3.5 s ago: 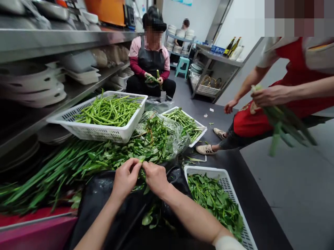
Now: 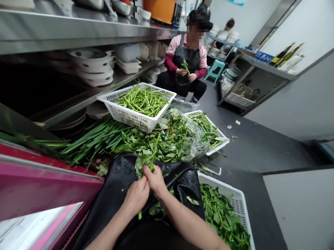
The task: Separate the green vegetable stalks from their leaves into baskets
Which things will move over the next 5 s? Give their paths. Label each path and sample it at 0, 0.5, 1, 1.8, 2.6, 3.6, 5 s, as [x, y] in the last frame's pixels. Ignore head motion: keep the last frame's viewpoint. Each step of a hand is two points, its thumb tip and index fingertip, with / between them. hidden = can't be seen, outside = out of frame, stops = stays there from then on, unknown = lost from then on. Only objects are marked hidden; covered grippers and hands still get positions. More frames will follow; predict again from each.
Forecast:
water spinach stalk: [151, 169] [140, 144] hidden hidden hidden hidden hidden
water spinach stalk: hidden hidden hidden [161, 143] [177, 145] [183, 151] [170, 165]
left hand: [150, 178]/[150, 185] [144, 149]/[141, 156] [166, 121]/[165, 121] [168, 121]/[168, 126] [175, 125]/[175, 126] [191, 143]/[184, 147] [171, 166]/[171, 161]
right hand: [143, 165]/[145, 171] [163, 162]/[167, 162] [175, 145]/[175, 146] [180, 138]/[181, 133] [183, 158]/[181, 160] [192, 151]/[192, 158] [172, 178]/[166, 179]

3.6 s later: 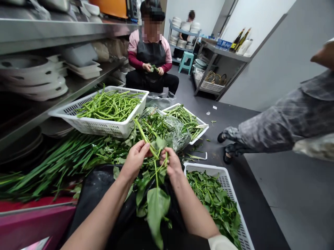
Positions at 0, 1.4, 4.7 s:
water spinach stalk: [152, 151] [141, 168] hidden
left hand: [153, 142]/[150, 147] [143, 169]/[144, 164] [98, 113]/[97, 113]
right hand: [165, 147]/[165, 155] [143, 181]/[139, 183] [130, 160]/[131, 159]

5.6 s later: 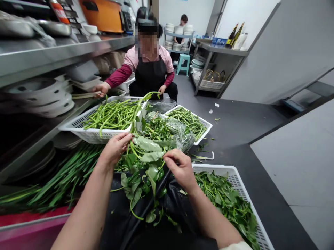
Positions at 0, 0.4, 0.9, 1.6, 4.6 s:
long water spinach stalk: [133, 132] [141, 149] [140, 148] [138, 134] [105, 120]
left hand: [135, 135]/[135, 138] [145, 147]/[142, 149] [149, 157]/[150, 156] [162, 162]/[164, 164] [139, 137]/[139, 138]
right hand: [164, 159]/[161, 162] [148, 166]/[148, 169] [150, 162]/[153, 163] [164, 156]/[163, 164] [153, 147]/[154, 150]

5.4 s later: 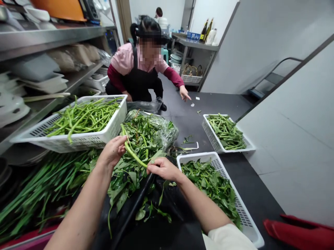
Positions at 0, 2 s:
water spinach stalk: [137, 158] [140, 165]
left hand: [130, 136]/[127, 139] [139, 172]/[138, 168]

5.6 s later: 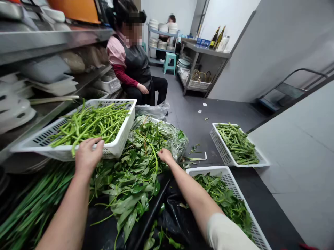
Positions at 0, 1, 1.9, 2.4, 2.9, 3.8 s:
water spinach stalk: [156, 158] [138, 185] [138, 179] [137, 180] [151, 191] [137, 193]
leafy water spinach sprig: hidden hidden [178, 230] [222, 212] hidden hidden
left hand: [105, 139]/[106, 137] [136, 170]/[131, 169] [147, 186]/[147, 182] [146, 196]/[144, 198] unknown
right hand: [156, 154]/[156, 156] [162, 189]/[161, 190] [147, 199]/[148, 201] [213, 176]/[214, 180] [149, 198]/[149, 199] [147, 190]/[152, 193]

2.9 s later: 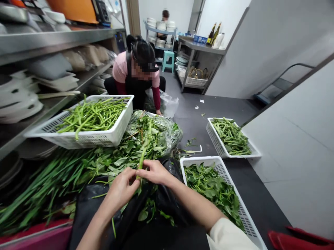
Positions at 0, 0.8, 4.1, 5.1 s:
water spinach stalk: [141, 165] [130, 167] hidden hidden
water spinach stalk: hidden hidden [150, 136] [142, 115]
right hand: [139, 169]/[139, 171] [139, 167]/[143, 169] [136, 147]/[141, 143] [133, 149]/[135, 154]

